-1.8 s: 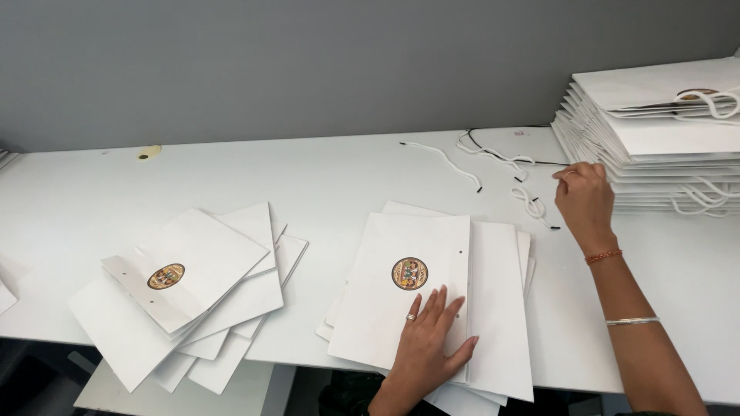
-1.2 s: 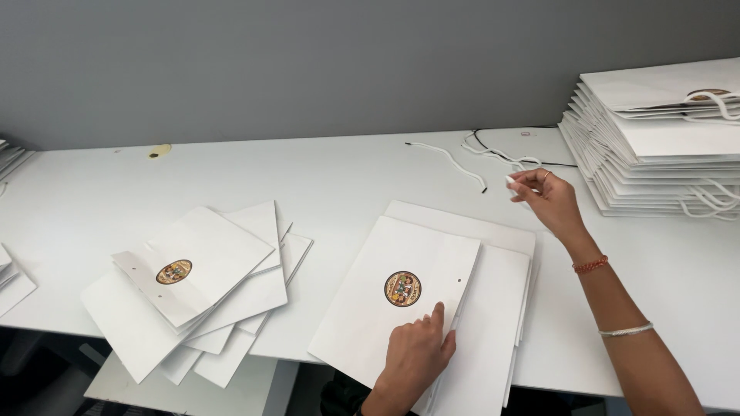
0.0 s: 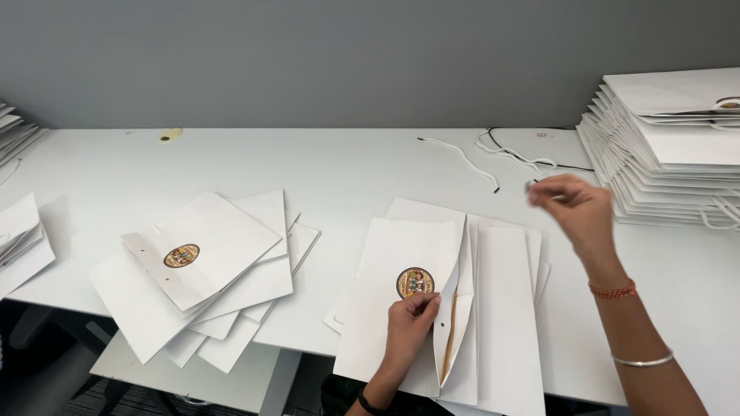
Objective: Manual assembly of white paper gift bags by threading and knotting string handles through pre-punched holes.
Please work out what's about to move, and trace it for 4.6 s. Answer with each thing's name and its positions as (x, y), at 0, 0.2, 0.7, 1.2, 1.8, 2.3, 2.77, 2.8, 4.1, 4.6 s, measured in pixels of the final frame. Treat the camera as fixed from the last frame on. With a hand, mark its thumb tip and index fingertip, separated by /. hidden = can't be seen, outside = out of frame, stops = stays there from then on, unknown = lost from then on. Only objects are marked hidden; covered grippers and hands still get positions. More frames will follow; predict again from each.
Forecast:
white string handle with black tips: (543, 214) (519, 266) (524, 285) (521, 292) (515, 294) (453, 323) (333, 307) (333, 308) (386, 289) (390, 290)
left hand: (436, 299)/(440, 298) (436, 300)/(436, 314) (430, 292)/(433, 309) (433, 293)/(432, 317) (440, 314)/(443, 318) (356, 278)/(363, 283) (194, 291)/(201, 290) (198, 289)/(206, 287) (447, 251)/(451, 251) (444, 254)/(445, 253)
right hand: (535, 194)/(535, 191) (473, 241)/(466, 241) (456, 316)/(451, 313) (450, 320)/(452, 317) (453, 328)/(449, 314) (472, 337)/(460, 325) (471, 328)/(464, 323) (471, 326)/(462, 320) (466, 258)/(462, 253) (470, 262)/(476, 267)

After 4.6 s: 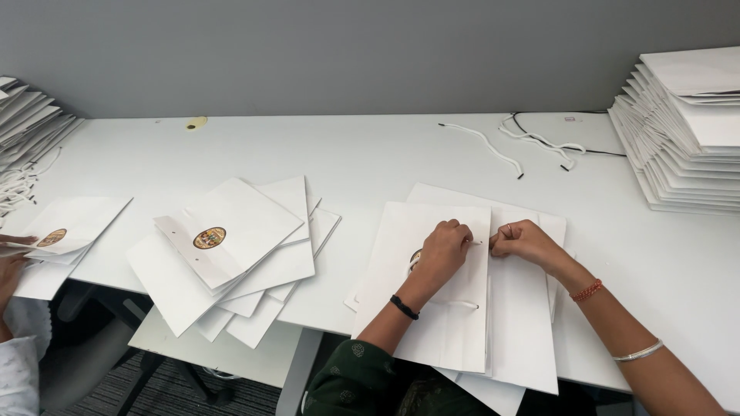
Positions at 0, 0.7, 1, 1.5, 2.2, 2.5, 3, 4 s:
white paper bag with round logo: (427, 284) (430, 285) (426, 284) (429, 284) (417, 280) (410, 275) (422, 268) (414, 264)
white string handle with black tips: (487, 142) (487, 142) (487, 142) (487, 142) (508, 154) (504, 158) (505, 202) (486, 221)
left hand: (465, 240)/(467, 238) (428, 345)/(424, 341) outside (489, 298)/(429, 249) (450, 281)/(444, 286) (431, 272)/(429, 283) (440, 267)/(432, 242) (445, 281)/(446, 272)
right hand: (493, 248)/(499, 253) (489, 255)/(499, 262) (486, 254)/(499, 262) (494, 237)/(491, 244) (540, 191)/(532, 191) (544, 189)/(534, 183) (500, 220)/(499, 220) (457, 276)/(466, 272)

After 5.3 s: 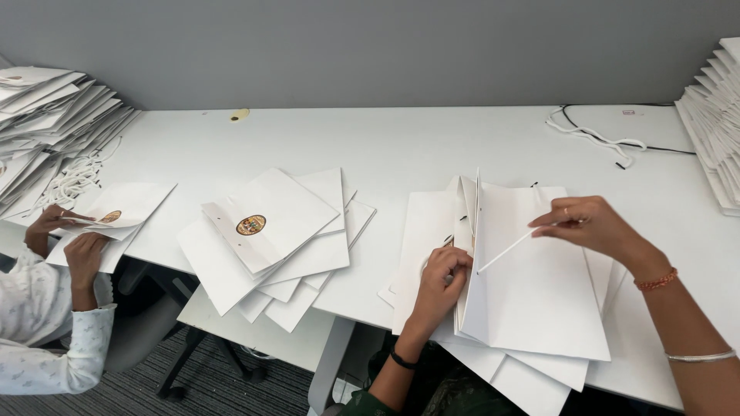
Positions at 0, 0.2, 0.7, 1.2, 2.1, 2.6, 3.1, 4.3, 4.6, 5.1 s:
white paper bag with round logo: (443, 263) (444, 263) (448, 269) (448, 269) (479, 264) (477, 260) (479, 260) (480, 262) (489, 264) (493, 269)
white string handle with black tips: (429, 266) (429, 266) (429, 266) (429, 266) (429, 266) (429, 266) (429, 266) (429, 266) (429, 266) (523, 230)
white string handle with black tips: (538, 229) (539, 226) (543, 233) (542, 231) (571, 236) (559, 235) (543, 241) (534, 244) (633, 201) (585, 209)
left hand: (463, 268)/(471, 265) (464, 269)/(472, 266) (471, 380)/(474, 380) unknown
right hand: (535, 245)/(527, 233) (560, 218)/(556, 211) (554, 224)/(543, 219) (553, 226)/(546, 223) (567, 195)/(567, 194) (542, 206)/(539, 201) (534, 208)/(531, 208) (545, 223)/(519, 202) (621, 160)/(591, 160) (573, 221)/(554, 204)

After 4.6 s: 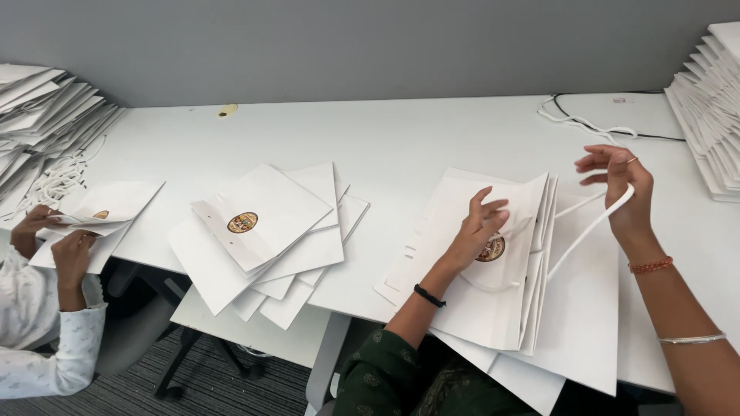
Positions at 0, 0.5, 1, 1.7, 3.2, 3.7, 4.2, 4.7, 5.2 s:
white paper bag with round logo: (483, 261) (486, 266) (490, 268) (491, 267) outside stops
white string handle with black tips: (472, 272) (517, 225) (619, 199) (637, 192) outside hidden hidden hidden hidden
white string handle with black tips: (627, 194) (579, 203) (615, 204) (631, 198) outside hidden hidden hidden hidden
white string handle with black tips: (585, 125) (585, 125) (585, 125) (585, 125) (585, 125) (593, 126) (593, 143) (592, 145) (587, 150)
left hand: (508, 217)/(498, 189) (489, 212)/(512, 188) (518, 243)/(536, 237) (288, 309)/(297, 309) unknown
right hand: (614, 153)/(584, 154) (567, 215)/(547, 199) (602, 189)/(620, 199) (609, 203)/(624, 195) (739, 117)/(728, 115) (614, 177)/(609, 165) (620, 183)/(609, 180) (611, 189)/(610, 183) (608, 192)/(612, 192)

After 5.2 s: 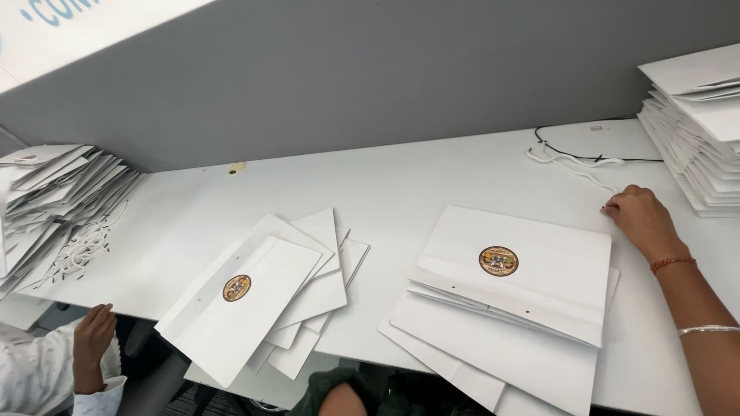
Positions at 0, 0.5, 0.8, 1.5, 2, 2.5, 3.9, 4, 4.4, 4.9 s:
white paper bag with round logo: (510, 273) (511, 270) (505, 269) (453, 298) (451, 302) (451, 308) (455, 306) (454, 306) (458, 306) (476, 302)
white string handle with black tips: (577, 173) (581, 171) (639, 200) (563, 352) (561, 353) (533, 346) (455, 302) (453, 300) (435, 296) (451, 295)
left hand: (110, 316)/(112, 312) (445, 298)/(445, 268) (440, 286)/(436, 279) (477, 319)/(481, 332) (484, 320)/(484, 334) (466, 311)/(466, 320) (475, 234)/(474, 237) (476, 234)/(472, 237) (486, 253)/(484, 249) (506, 253)/(508, 248)
right hand: (605, 211)/(610, 211) (618, 200)/(623, 202) (676, 159)/(671, 154) (490, 319)/(490, 312) (495, 322)/(473, 296) (499, 328)/(484, 312) (513, 261)/(507, 263) (513, 261)/(507, 262) (516, 262)/(511, 264) (534, 264)/(531, 259)

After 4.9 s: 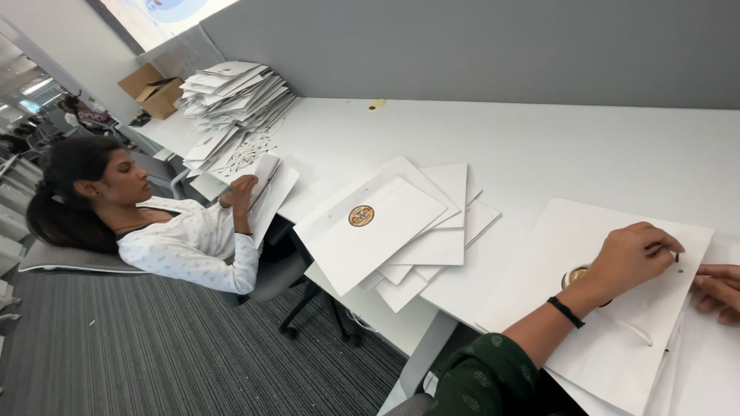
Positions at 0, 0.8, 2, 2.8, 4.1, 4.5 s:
white paper bag with round logo: (594, 300) (562, 298) (562, 298) (543, 294) (556, 281) (556, 282)
white string handle with black tips: (572, 283) (560, 297) (562, 230) (612, 258) hidden hidden
left hand: (667, 253)/(671, 248) (639, 257)/(642, 257) (589, 217)/(597, 214) (622, 326)/(608, 271) (600, 310)/(599, 306) (597, 306)/(598, 305)
right hand: (696, 278)/(692, 272) (660, 281)/(656, 273) (672, 258)/(655, 273) outside (694, 288)/(701, 267) (681, 283)/(677, 278)

